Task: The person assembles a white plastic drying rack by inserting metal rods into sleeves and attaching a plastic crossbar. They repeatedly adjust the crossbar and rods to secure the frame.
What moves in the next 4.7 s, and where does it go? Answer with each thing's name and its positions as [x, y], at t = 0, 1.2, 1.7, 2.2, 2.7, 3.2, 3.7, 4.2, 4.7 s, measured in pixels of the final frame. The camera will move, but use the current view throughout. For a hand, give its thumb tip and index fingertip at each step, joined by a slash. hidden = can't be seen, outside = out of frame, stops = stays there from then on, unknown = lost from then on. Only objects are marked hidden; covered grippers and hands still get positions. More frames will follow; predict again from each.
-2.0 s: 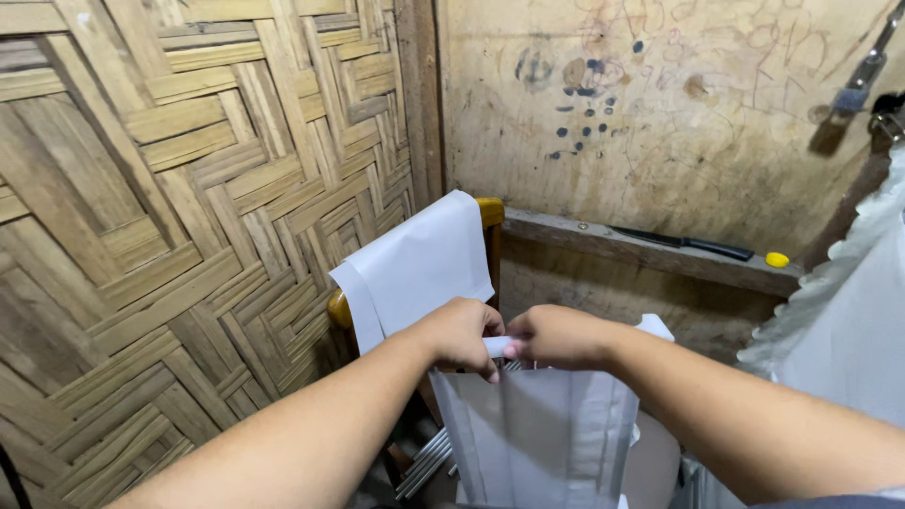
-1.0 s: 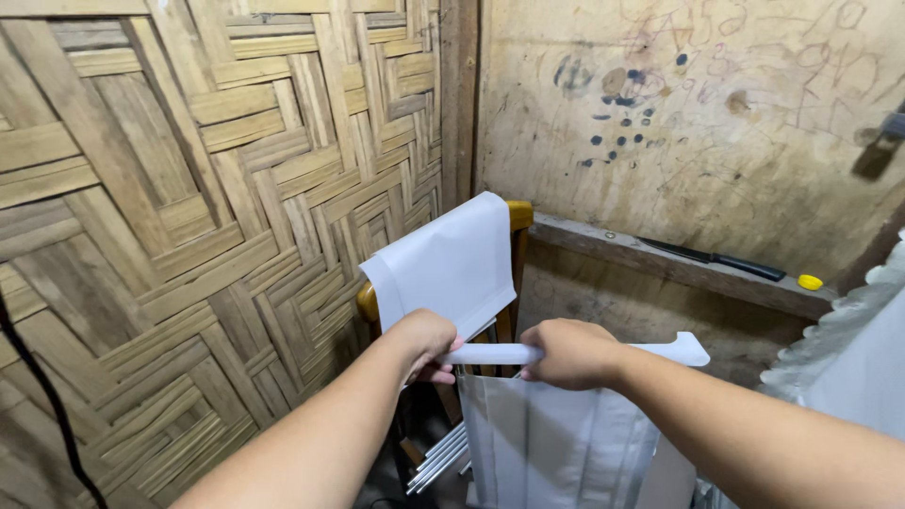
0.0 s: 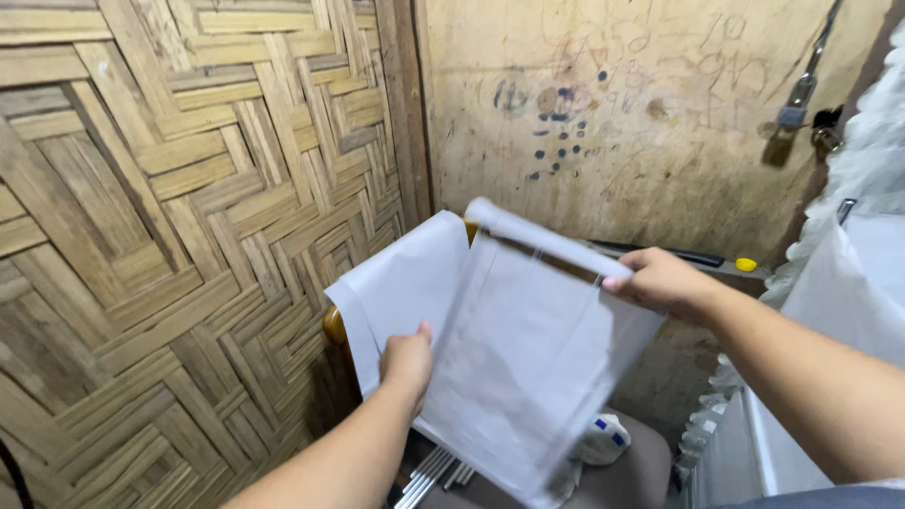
white plastic crossbar: [568, 252] [684, 195] [682, 221] [687, 222] [653, 240] [608, 438] outside [533, 496] outside
white fabric shelf panel with metal rods: [530, 365] [476, 251] [481, 266] [491, 279] [427, 299] [455, 399] outside outside outside
left hand: [428, 322]/[419, 343] [298, 245]/[319, 263] [281, 241]/[316, 263] [301, 252]/[272, 253] [620, 213]/[607, 200] [447, 431]/[440, 403] outside outside outside
right hand: [599, 283]/[602, 285] [689, 198]/[665, 196] [678, 201]/[657, 204] [683, 191]/[668, 202] [660, 188]/[635, 206] [594, 408]/[596, 426] outside/[550, 498] [518, 487]/[518, 452] outside/[449, 497]

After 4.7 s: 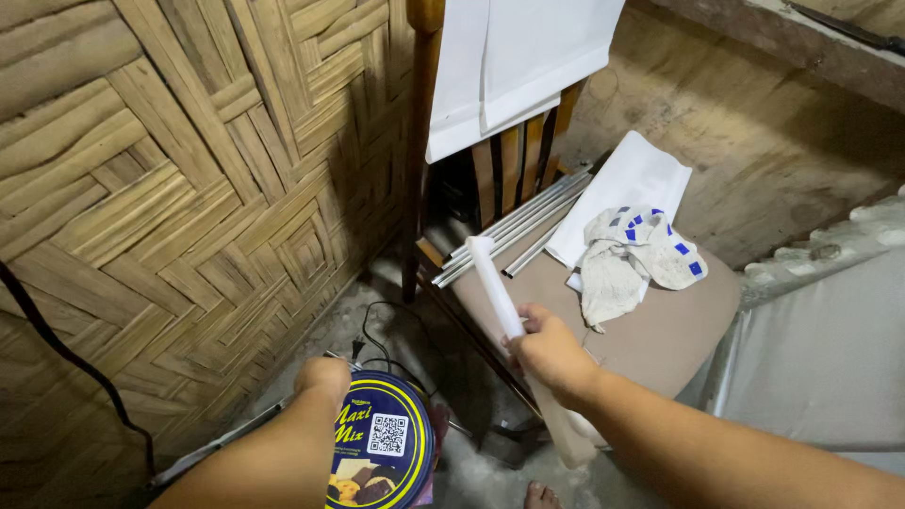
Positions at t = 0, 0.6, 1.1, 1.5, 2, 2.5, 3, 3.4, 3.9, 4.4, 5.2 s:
white plastic crossbar: [523, 351] [659, 349] outside outside outside outside outside outside outside outside [880, 159]
white fabric shelf panel with metal rods: [269, 417] [320, 367] hidden outside outside [821, 393] [789, 365] [789, 372] [769, 364] [789, 371] [782, 352]
left hand: [339, 366]/[334, 372] [356, 269]/[336, 283] unknown
right hand: [508, 344]/[503, 319] [620, 320]/[615, 299] outside outside outside outside outside/[854, 165] outside/[873, 147] outside/[887, 145] outside/[864, 146] outside

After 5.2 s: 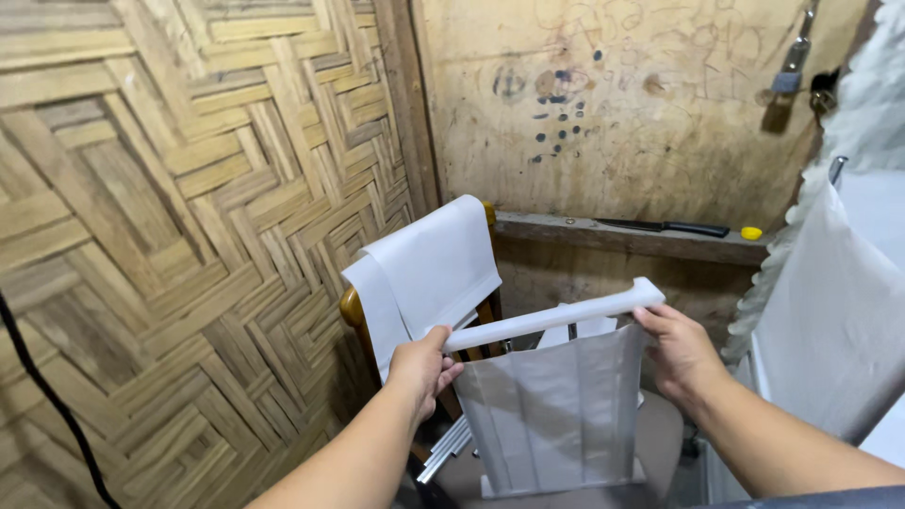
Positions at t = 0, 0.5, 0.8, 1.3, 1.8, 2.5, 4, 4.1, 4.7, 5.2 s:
white plastic crossbar: [544, 318] [544, 324] [538, 328] [535, 329] [548, 328] [549, 325] [522, 344] [528, 345] [520, 337] [519, 340]
white fabric shelf panel with metal rods: [554, 413] [560, 415] [560, 418] [565, 423] [561, 417] [552, 419] [554, 416] [553, 421] [549, 432] [539, 427]
left hand: [445, 326]/[450, 345] [446, 330]/[443, 348] [447, 335]/[443, 352] [597, 317]/[609, 297] [581, 310]/[583, 325] [571, 324]/[568, 322] [561, 352]/[551, 338] [563, 359]/[553, 342] [579, 373]/[563, 361] [560, 345]/[571, 349]
right hand: [641, 314]/[632, 305] [640, 311]/[632, 317] [635, 306]/[627, 314] [630, 317]/[616, 312] [618, 325]/[610, 321] [606, 323]/[599, 325] [604, 306]/[623, 271] [585, 331]/[578, 303] [568, 334]/[553, 322] [565, 336]/[561, 327]

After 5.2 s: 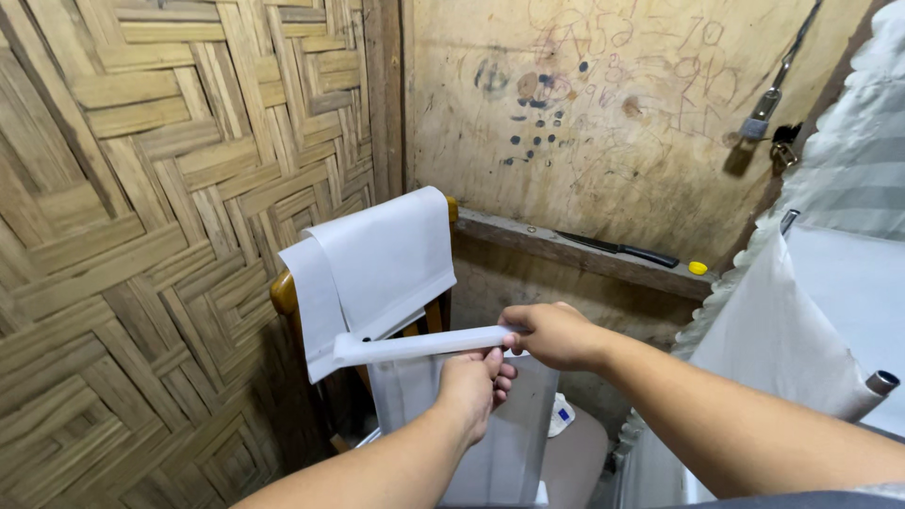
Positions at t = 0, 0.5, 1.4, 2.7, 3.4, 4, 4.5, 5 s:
white plastic crossbar: [460, 341] [458, 341] [467, 332] [469, 335] [474, 336] [472, 337] [475, 332] [477, 330]
left hand: [500, 350]/[511, 356] [502, 350]/[513, 348] [432, 346]/[446, 353] [431, 353]/[439, 353] [377, 360]/[383, 348] [382, 364]/[387, 350] [385, 353]/[389, 334] [381, 347]/[392, 351]
right hand: [506, 342]/[504, 332] [508, 341]/[504, 330] [455, 348]/[450, 326] [457, 347]/[452, 334] [452, 349]/[455, 339] [453, 346]/[453, 334] [459, 342]/[459, 329] [458, 338]/[459, 323]

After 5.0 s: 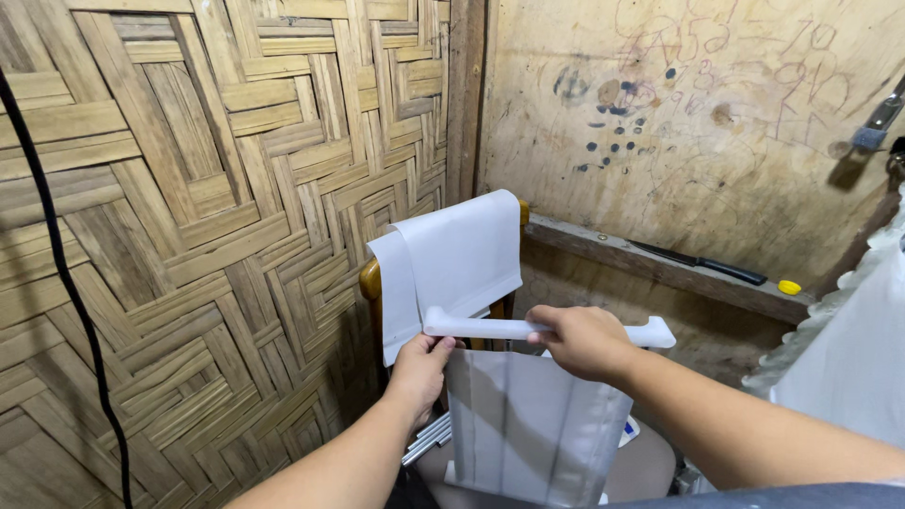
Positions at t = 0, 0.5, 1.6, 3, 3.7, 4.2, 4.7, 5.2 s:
white plastic crossbar: [549, 331] [544, 334] [544, 339] [543, 332] [539, 334] [540, 336] [540, 337] [536, 344]
white fabric shelf panel with metal rods: [537, 427] [532, 428] [530, 430] [521, 423] [519, 424] [519, 425] [519, 427] [515, 435]
left hand: [451, 339]/[460, 345] [436, 321]/[446, 324] [435, 327]/[434, 330] [439, 344]/[446, 339] [435, 347]/[442, 339] [436, 353]/[443, 342] [436, 354]/[441, 345] [434, 358]/[440, 350]
right hand: [531, 337]/[531, 323] [528, 343]/[523, 327] [491, 355]/[498, 340] [461, 341]/[457, 329] [456, 349]/[450, 331] [458, 352]/[452, 331] [459, 354]/[452, 332] [460, 359]/[448, 338]

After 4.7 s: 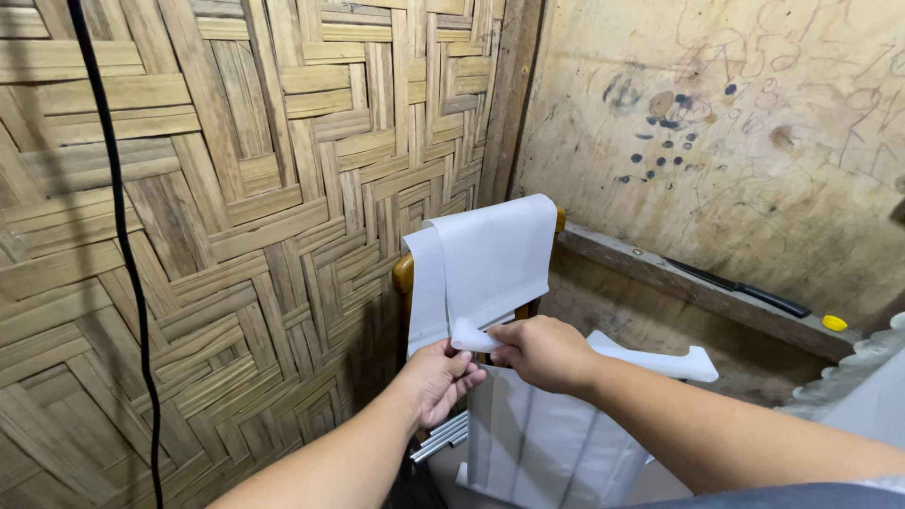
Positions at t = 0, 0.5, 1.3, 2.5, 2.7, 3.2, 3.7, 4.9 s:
left hand: [469, 354]/[475, 346] [467, 358]/[474, 351] [490, 314]/[469, 268] [533, 348]/[528, 353] [532, 351]/[530, 353] [532, 354]/[528, 355] [534, 354]/[531, 356] [534, 343]/[552, 343]
right hand: [498, 356]/[491, 334] [498, 362]/[486, 339] [495, 371]/[509, 358] [538, 392]/[554, 390] [529, 386]/[540, 379] [532, 377]/[532, 378] [618, 293]/[619, 302] [678, 286]/[670, 284]

